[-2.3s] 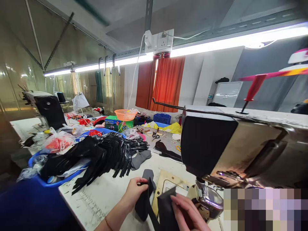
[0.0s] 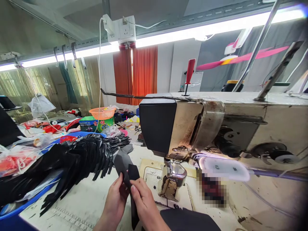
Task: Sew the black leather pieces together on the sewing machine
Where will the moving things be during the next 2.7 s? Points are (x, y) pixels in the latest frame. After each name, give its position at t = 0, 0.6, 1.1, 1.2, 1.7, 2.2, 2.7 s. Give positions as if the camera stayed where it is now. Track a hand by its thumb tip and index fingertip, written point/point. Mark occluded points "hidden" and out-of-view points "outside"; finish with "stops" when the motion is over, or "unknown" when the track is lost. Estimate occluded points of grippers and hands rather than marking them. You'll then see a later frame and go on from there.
dark grey-black leather piece: (123, 168) (128, 179) (135, 194) (135, 195) (112, 179) (123, 189) (123, 182)
black leather piece: (134, 189) (140, 174) (138, 178) (137, 179) (135, 182) (137, 190) hidden
left hand: (125, 174)/(128, 171) (121, 171)/(126, 170) (132, 177)/(132, 186) (132, 176)/(134, 189) (111, 166)/(108, 158) (124, 171)/(129, 176) (120, 169)/(124, 175)
right hand: (133, 186)/(125, 188) (141, 184)/(137, 184) (141, 179)/(139, 173) (141, 180)/(138, 174) (140, 195)/(129, 183) (140, 178)/(137, 180) (130, 192)/(132, 191)

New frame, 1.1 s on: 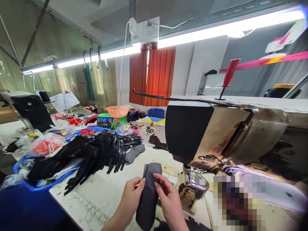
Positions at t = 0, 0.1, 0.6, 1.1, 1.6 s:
dark grey-black leather piece: (149, 196) (149, 197) (126, 176) (137, 189) (137, 182)
black leather piece: (151, 180) (150, 181) (148, 184) (151, 192) hidden
left hand: (148, 179)/(146, 188) (147, 178)/(148, 191) (126, 163)/(122, 155) (139, 171)/(143, 177) (136, 169)/(138, 175)
right hand: (155, 183)/(153, 176) (155, 183)/(153, 177) (152, 199)/(142, 184) (155, 181)/(151, 183) (144, 194)/(146, 193)

